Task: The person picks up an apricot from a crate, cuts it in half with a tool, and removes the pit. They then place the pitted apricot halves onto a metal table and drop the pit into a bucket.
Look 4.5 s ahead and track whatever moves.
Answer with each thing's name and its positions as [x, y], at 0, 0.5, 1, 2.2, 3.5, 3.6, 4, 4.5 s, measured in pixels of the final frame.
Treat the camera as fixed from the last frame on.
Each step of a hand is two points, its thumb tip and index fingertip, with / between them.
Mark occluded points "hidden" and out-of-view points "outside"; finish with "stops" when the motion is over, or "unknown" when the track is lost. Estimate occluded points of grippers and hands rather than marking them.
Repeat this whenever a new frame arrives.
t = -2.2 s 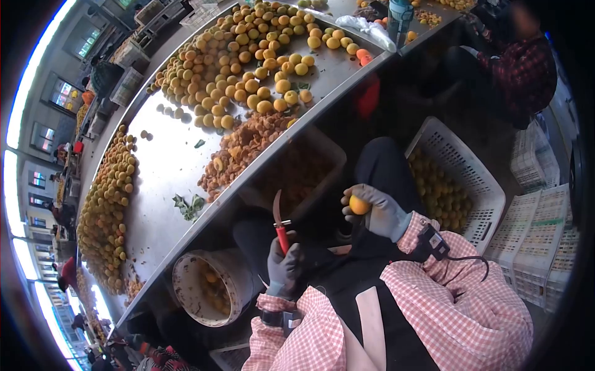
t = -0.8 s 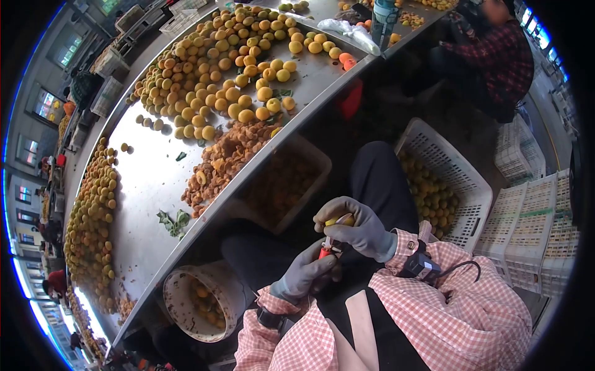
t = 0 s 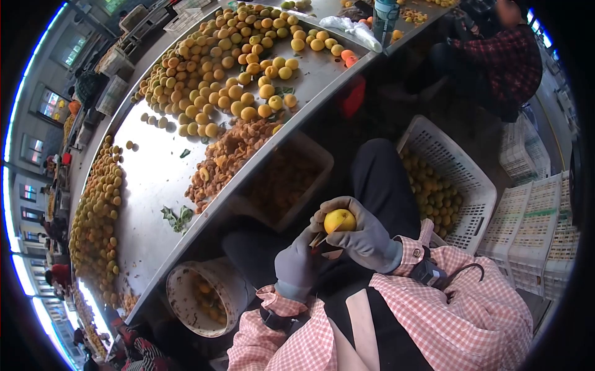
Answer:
red-handled curved pitting knife: [314, 244] [319, 230] [314, 229] [309, 220] [300, 231] [286, 237] [306, 221] [272, 228]
yellow apricot: [339, 223] [336, 210] [328, 209] [327, 201] [333, 195] [338, 191] [319, 224] [315, 232]
left hand: [333, 249]/[312, 224] [338, 242]/[319, 225] [322, 233]/[313, 220] [316, 222]/[310, 208] [308, 237]/[308, 229] [308, 243]/[306, 232] [334, 234]/[309, 202] [303, 231]/[298, 212]
right hand: [329, 239]/[326, 209] [330, 220]/[323, 196] [335, 211]/[317, 194] [310, 210]/[316, 187] [328, 201]/[323, 184] [336, 191]/[329, 180] [324, 214]/[317, 216] [321, 227]/[307, 221]

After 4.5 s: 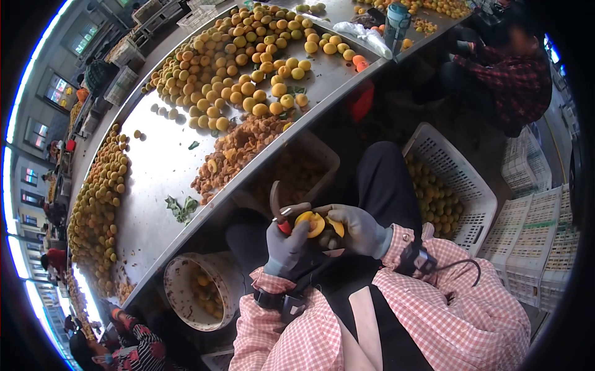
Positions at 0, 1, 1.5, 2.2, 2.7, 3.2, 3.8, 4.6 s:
red-handled curved pitting knife: [280, 219] [301, 210] [300, 218] [260, 182] [286, 211] [288, 208] [286, 206] [278, 216]
yellow apricot: [322, 224] [321, 215] [319, 209] [318, 199] [335, 207] [342, 260] [342, 239] [340, 237]
left hand: [310, 223]/[305, 205] [324, 216]/[308, 195] [316, 215]/[315, 197] [270, 180]/[264, 179] [299, 213]/[311, 209] [310, 212]/[321, 202] [294, 195]/[308, 180] [283, 200]/[302, 188]
right hand: [328, 220]/[314, 214] [318, 200]/[313, 204] [324, 201]/[319, 206] [325, 190]/[311, 184] [333, 197]/[324, 196] [326, 247]/[316, 249] [331, 248]/[325, 237] [335, 248]/[327, 229]

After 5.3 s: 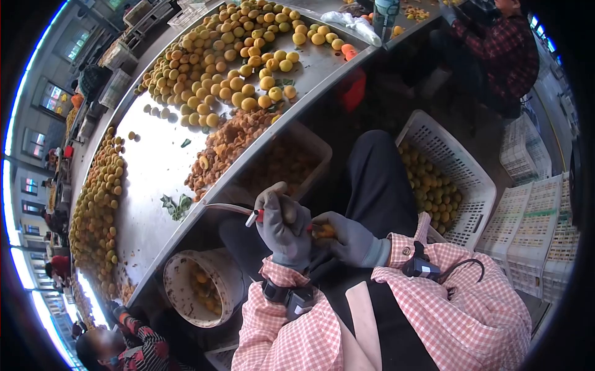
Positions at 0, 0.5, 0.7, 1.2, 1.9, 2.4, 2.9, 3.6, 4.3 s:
red-handled curved pitting knife: [258, 215] [271, 211] [263, 218] [278, 211] [298, 222] [292, 220] [284, 218] [300, 223] [263, 207]
left hand: [267, 196]/[281, 187] [294, 204]/[306, 190] [281, 205]/[291, 194] [285, 216]/[311, 200] [309, 221]/[320, 214] [309, 220]/[319, 216] [303, 218]/[315, 215] [323, 226]/[328, 218] [276, 200]/[291, 201]
right hand: [321, 241]/[315, 221] [321, 253]/[314, 233] [322, 244]/[315, 227] [320, 253]/[310, 236] [325, 264]/[311, 247] [324, 257]/[311, 250] [315, 250]/[304, 236] [313, 253]/[309, 249] [311, 245]/[307, 229]

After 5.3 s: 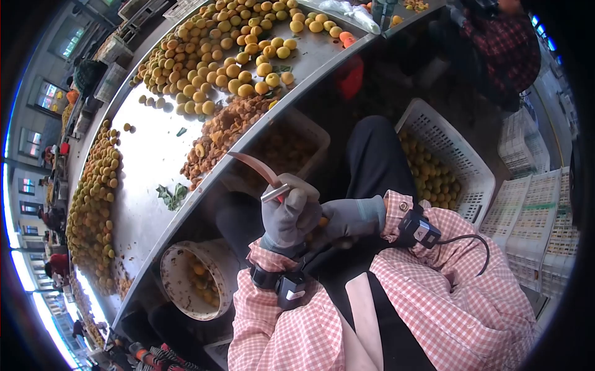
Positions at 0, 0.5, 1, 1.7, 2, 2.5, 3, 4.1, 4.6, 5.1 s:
red-handled curved pitting knife: [277, 190] [257, 186] [270, 190] [283, 196] [270, 196] [279, 201] [248, 197] [258, 195] [263, 218] [294, 220]
yellow apricot: [322, 222] [321, 222] [322, 221] [319, 217] [318, 216] [323, 221] [317, 216] [318, 217] [325, 231] [332, 232]
left hand: [296, 193]/[308, 195] [276, 184]/[290, 188] [291, 194]/[300, 202] [294, 202]/[305, 194] [286, 189]/[295, 186] [295, 195]/[306, 196] [262, 194]/[277, 193] [273, 190]/[287, 192] [279, 225]/[301, 213] [327, 222]/[323, 210]
right hand: [316, 247]/[310, 243] [307, 244]/[297, 220] [310, 238]/[300, 228] [312, 237]/[303, 230] [309, 238]/[297, 221] [315, 243]/[299, 233] [309, 233]/[299, 215] [311, 239]/[302, 216] [318, 250]/[306, 224] [314, 250]/[309, 222]

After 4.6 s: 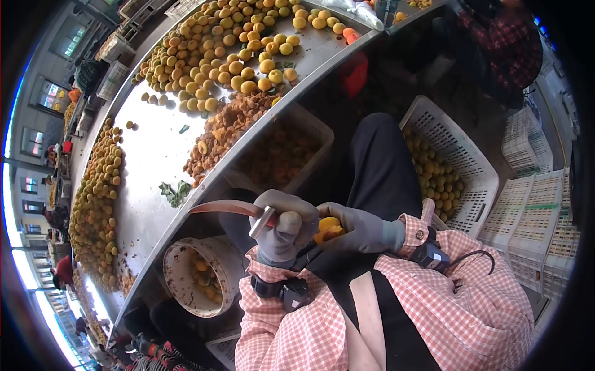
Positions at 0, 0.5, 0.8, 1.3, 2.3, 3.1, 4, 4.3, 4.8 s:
red-handled curved pitting knife: [265, 217] [297, 219] [304, 220] [270, 195] [229, 218] [246, 207] [319, 207] [314, 197] [338, 183]
yellow apricot: [328, 229] [335, 230] [331, 229] [325, 227] [316, 178] [258, 113] hidden hidden hidden
left hand: [282, 224]/[304, 212] [330, 222]/[327, 209] [329, 226]/[335, 218] [285, 197]/[301, 198] [223, 209]/[237, 207] [252, 198]/[262, 201] [306, 200]/[323, 201] [310, 196]/[315, 194] [335, 183]/[340, 198]
right hand: [321, 248]/[309, 222] [317, 248]/[312, 220] [317, 247]/[301, 231] [311, 250]/[303, 206] [311, 159]/[300, 166] [250, 117]/[252, 126] [443, 192]/[441, 194] [426, 185]/[430, 181] [418, 185]/[422, 181]

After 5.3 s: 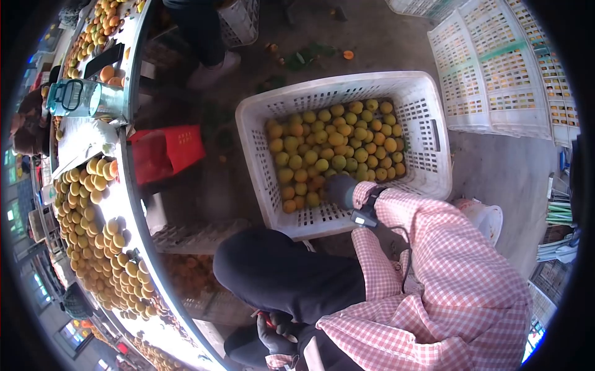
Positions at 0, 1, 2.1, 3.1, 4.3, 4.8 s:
red-handled curved pitting knife: [265, 317] [258, 317] outside [269, 365] outside outside
yellow apricot: hidden [331, 186] outside outside outside outside
left hand: [257, 316]/[273, 324] [248, 317]/[268, 314] outside/[257, 359] [281, 366]/[258, 368] outside outside
right hand: [334, 198]/[325, 197] [335, 169]/[322, 179] outside/[244, 370] outside outside outside

